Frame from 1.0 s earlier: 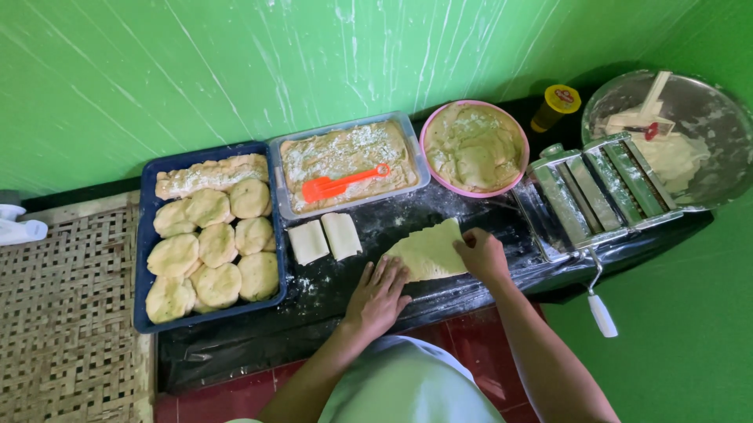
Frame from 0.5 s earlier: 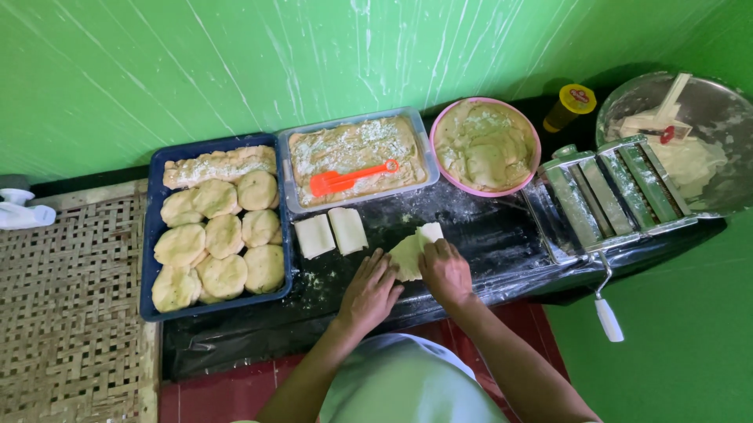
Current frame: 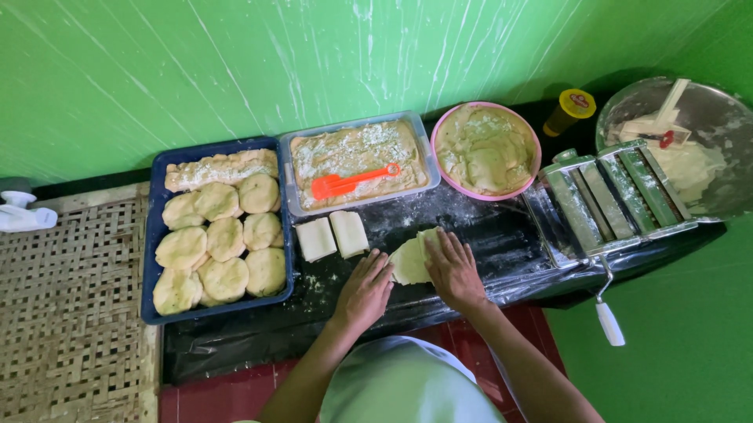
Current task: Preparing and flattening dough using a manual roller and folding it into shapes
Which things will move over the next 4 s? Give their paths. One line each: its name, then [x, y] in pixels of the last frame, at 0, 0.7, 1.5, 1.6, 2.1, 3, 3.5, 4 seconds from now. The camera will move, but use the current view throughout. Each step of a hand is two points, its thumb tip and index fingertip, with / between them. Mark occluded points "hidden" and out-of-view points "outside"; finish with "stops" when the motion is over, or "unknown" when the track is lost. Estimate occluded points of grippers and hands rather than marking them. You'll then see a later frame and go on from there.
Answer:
pale yellow dough sheet: [415, 257] [404, 257] [394, 255] [397, 261] [401, 266] stops
left hand: [391, 283]/[392, 265] [374, 287]/[378, 275] [384, 286]/[385, 265] [386, 286]/[386, 263] [387, 285]/[379, 258] [376, 310]/[372, 294] [367, 316]/[361, 299] [332, 313]/[333, 301]
right hand: [428, 263]/[426, 239] [410, 269]/[419, 260] [395, 274]/[395, 242] [406, 270]/[410, 242] [399, 274]/[416, 261] [393, 286]/[403, 248] [397, 288]/[414, 251] [396, 276]/[409, 259]

